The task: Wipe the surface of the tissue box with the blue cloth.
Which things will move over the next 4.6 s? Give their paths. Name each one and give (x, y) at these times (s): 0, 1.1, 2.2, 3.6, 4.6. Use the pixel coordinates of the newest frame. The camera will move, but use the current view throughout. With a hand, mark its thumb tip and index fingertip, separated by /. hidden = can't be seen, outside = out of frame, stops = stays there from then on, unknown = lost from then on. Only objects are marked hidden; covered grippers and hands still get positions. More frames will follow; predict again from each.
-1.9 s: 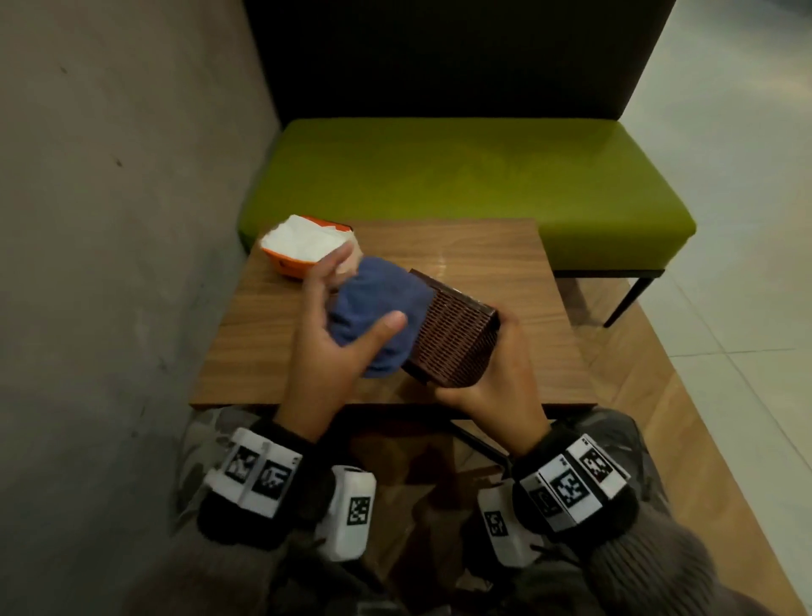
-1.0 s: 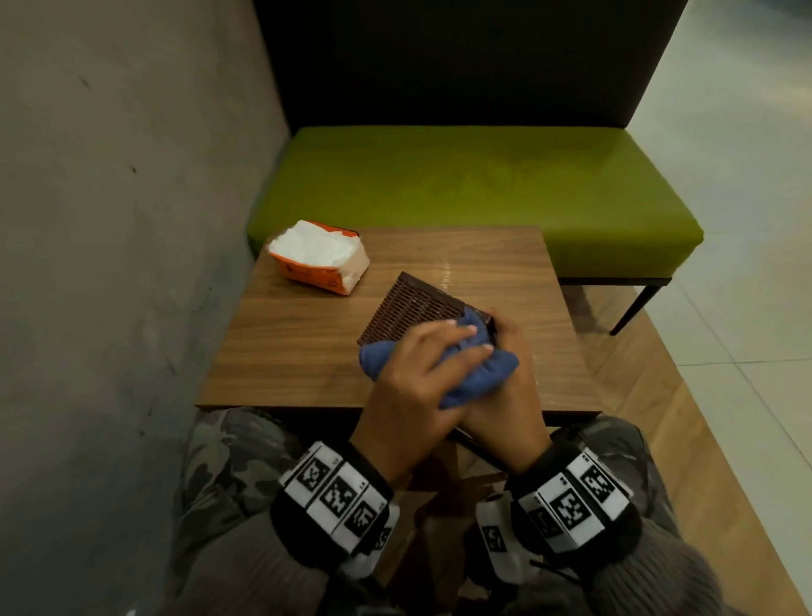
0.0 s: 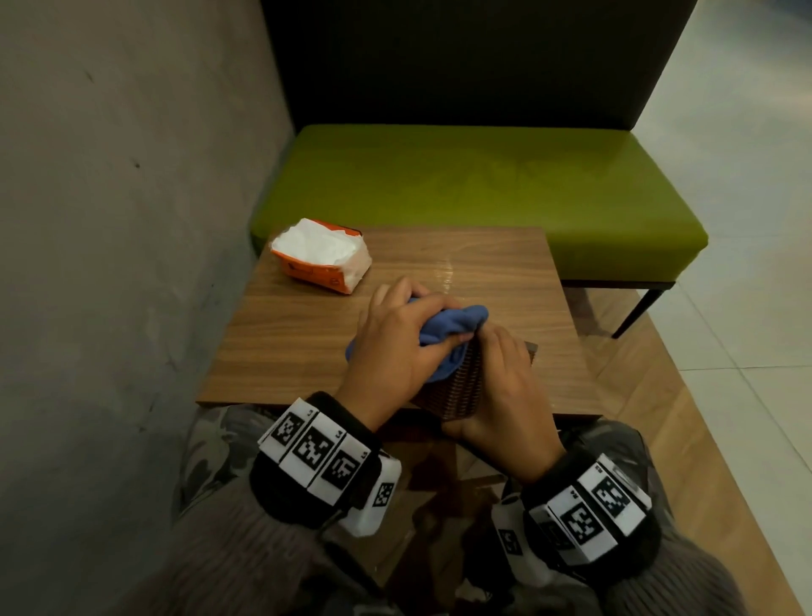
brown woven tissue box: (457, 375) (484, 327) (450, 300) (448, 343) (441, 366)
blue cloth: (441, 335) hidden (438, 401) (436, 355) (365, 315)
right hand: (433, 412)/(463, 331) (472, 394)/(534, 310) (428, 373)/(511, 294) (440, 417)/(508, 327) (443, 432)/(498, 333)

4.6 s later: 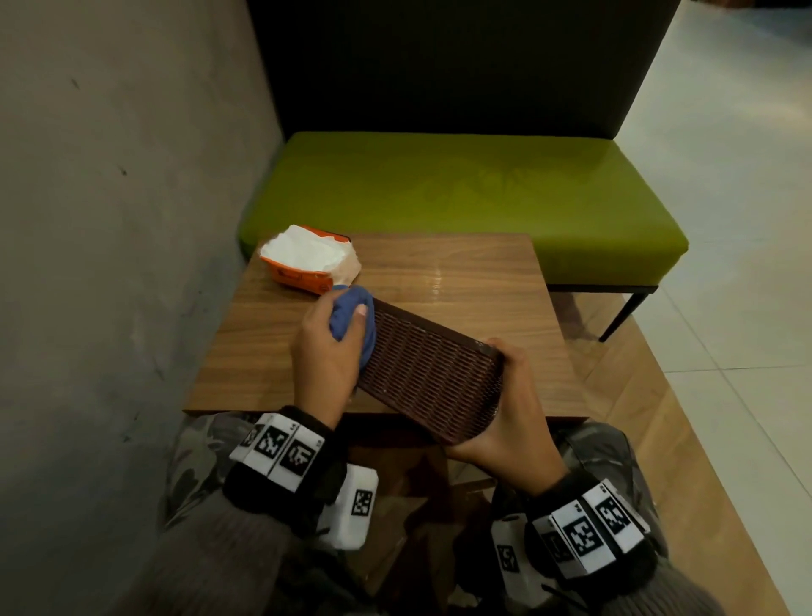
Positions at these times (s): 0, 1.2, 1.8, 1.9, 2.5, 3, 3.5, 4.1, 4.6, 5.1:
brown woven tissue box: (429, 370) (441, 382) (435, 370) (438, 368) (437, 374) (432, 370) (417, 341) (426, 327) (443, 359) (428, 341)
blue cloth: (354, 320) (439, 331) (369, 326) (395, 338) (372, 321) (355, 331) (389, 439) (391, 379) (393, 315) (430, 380)
left hand: (360, 302)/(352, 287) (453, 354)/(467, 332) (380, 347)/(388, 306) (408, 360)/(419, 315) (388, 339)/(395, 297) (366, 309)/(377, 295) (358, 360)/(383, 384) (452, 405)/(343, 310) (403, 306)/(391, 262) (441, 420)/(451, 375)
right hand: (431, 435)/(484, 337) (424, 423)/(454, 335) (436, 427)/(478, 328) (435, 426)/(474, 327) (431, 426)/(471, 329) (433, 428)/(474, 330) (426, 410)/(492, 327) (402, 394)/(503, 286) (416, 407)/(474, 332) (427, 417)/(486, 330)

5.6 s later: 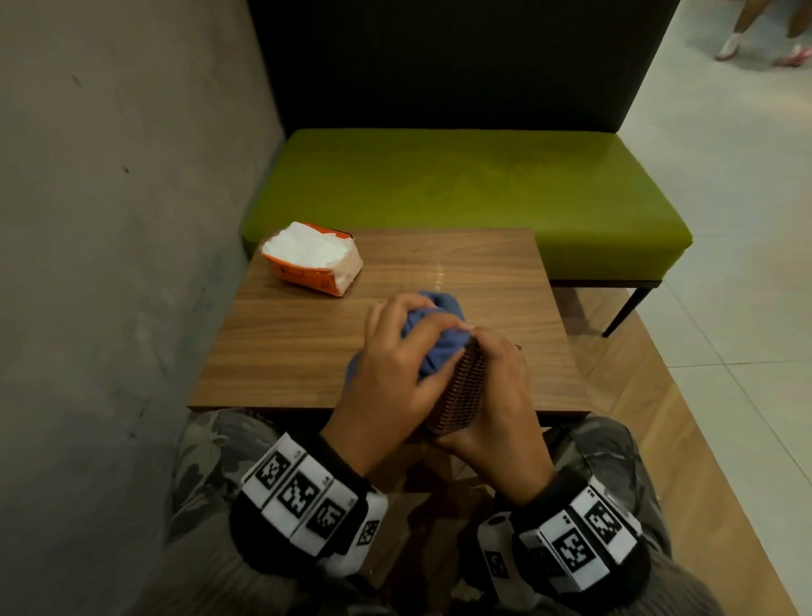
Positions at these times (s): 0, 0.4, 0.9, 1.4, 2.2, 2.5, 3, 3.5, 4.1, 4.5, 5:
brown woven tissue box: (454, 381) (454, 382) (454, 373) (447, 345) (448, 369) (453, 370) (460, 356) (428, 297) (446, 318) (463, 321) (448, 326)
blue cloth: (431, 333) (431, 331) (433, 323) (421, 362) (378, 319) (374, 358) (381, 432) (416, 418) (398, 447) (346, 406) (421, 379)
left hand: (459, 347)/(457, 320) (451, 344)/(449, 325) (455, 333)/(451, 317) (437, 391)/(438, 360) (399, 315)/(397, 297) (389, 336)/(395, 330) (374, 318)/(417, 356) (417, 346)/(441, 362) (429, 391)/(418, 359) (368, 351)/(357, 336) (432, 415)/(443, 371)
right hand: (416, 409)/(460, 334) (413, 409)/(458, 329) (414, 399)/(455, 325) (434, 399)/(489, 321) (439, 418)/(478, 327) (447, 416)/(492, 330) (458, 430)/(466, 345) (489, 380)/(533, 335) (462, 368)/(459, 359) (472, 361)/(466, 363) (468, 370)/(485, 359)

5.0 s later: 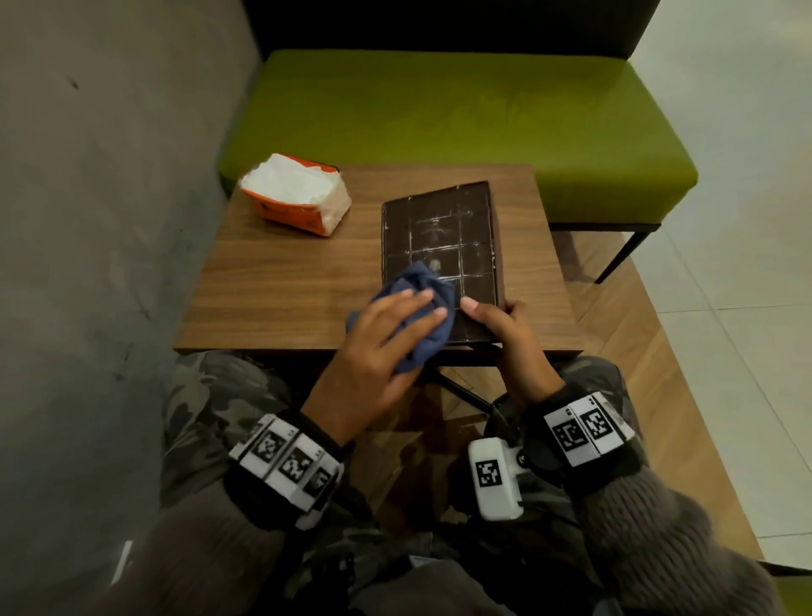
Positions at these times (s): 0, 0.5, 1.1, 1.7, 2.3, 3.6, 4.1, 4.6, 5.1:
brown woven tissue box: (441, 260) (448, 266) (455, 264) (467, 271) (463, 272) (406, 244) (466, 260) (455, 276) (443, 264)
blue cloth: (412, 314) (395, 295) (401, 299) (413, 309) (423, 338) (407, 381) (322, 328) (402, 282) (302, 291)
left hand: (424, 350)/(436, 305) (402, 325)/(409, 286) (409, 323)/(413, 287) (420, 335)/(425, 303) (437, 340)/(441, 314) (414, 297)/(431, 306) (301, 270)/(334, 287) (425, 332)/(403, 256) (282, 255)/(268, 252)
right hand: (461, 304)/(479, 297) (468, 305)/(480, 298) (461, 305)/(483, 301) (471, 308)/(496, 314) (464, 312)/(505, 304) (452, 295)/(484, 266) (494, 295)/(499, 286) (464, 290)/(480, 293) (470, 293)/(490, 284)

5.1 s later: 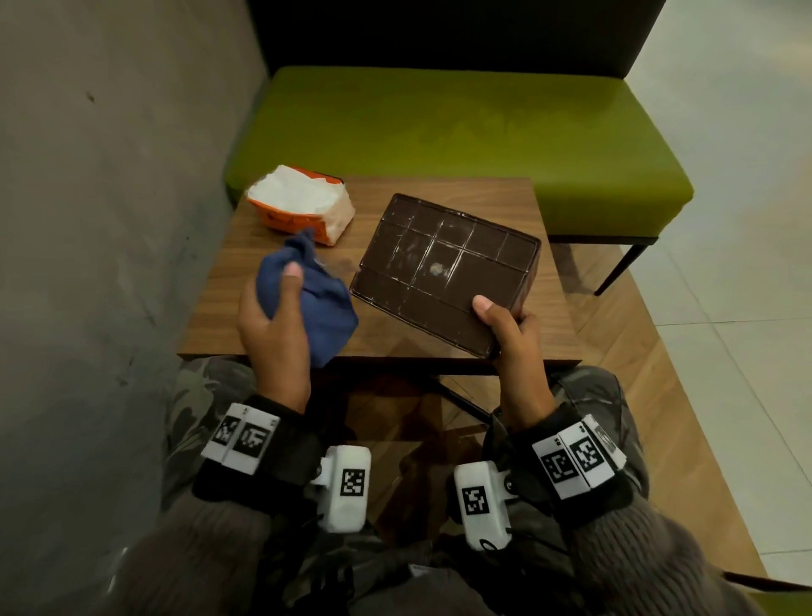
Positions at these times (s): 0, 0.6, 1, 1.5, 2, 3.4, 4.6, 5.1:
brown woven tissue box: (445, 273) (451, 285) (453, 291) (452, 282) (462, 287) (460, 274) (475, 283) (461, 295)
blue cloth: (308, 298) (394, 307) (396, 310) (377, 298) (397, 336) (442, 336) (424, 357) (380, 331)
left hand: (290, 263)/(276, 259) (391, 325)/(402, 293) (387, 326)/(399, 303) (381, 311)/(384, 287) (401, 354)/(404, 329) (448, 369)/(462, 323) (427, 381)/(440, 354) (389, 352)/(397, 320)
right hand: (472, 302)/(491, 294) (476, 311)/(494, 303) (479, 310)/(499, 305) (482, 305)/(493, 301) (495, 307)/(508, 300) (480, 300)/(497, 294) (490, 293)/(517, 298) (471, 312)/(499, 300)

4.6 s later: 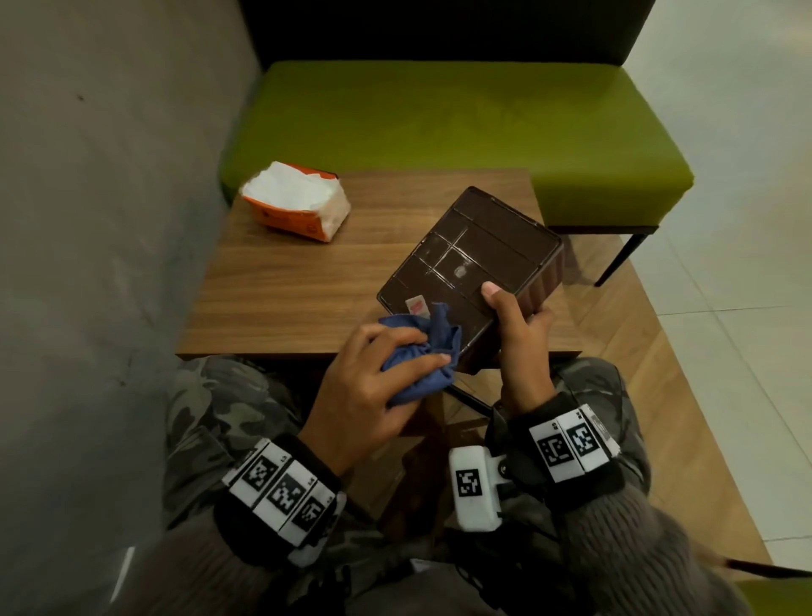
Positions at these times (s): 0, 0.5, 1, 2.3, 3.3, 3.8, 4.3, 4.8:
brown woven tissue box: (471, 276) (456, 288) (457, 295) (396, 269) (451, 296) (446, 290) (448, 296) (442, 312)
blue cloth: (420, 352) (375, 326) (385, 321) (407, 392) (446, 352) (438, 324) (408, 299) (409, 341)
left hand: (423, 375)/(436, 348) (385, 348)/(393, 315) (397, 339)/(404, 307) (396, 312)/(395, 303) (434, 384)/(443, 341) (429, 336)/(432, 303) (408, 302)/(399, 283) (418, 333)/(404, 327)
right hand: (485, 286)/(514, 291) (466, 305)/(495, 293) (470, 304)/(492, 298) (456, 312)/(456, 303) (481, 307)/(499, 310) (472, 317)/(497, 299) (464, 312)/(498, 293) (460, 312)/(492, 300)

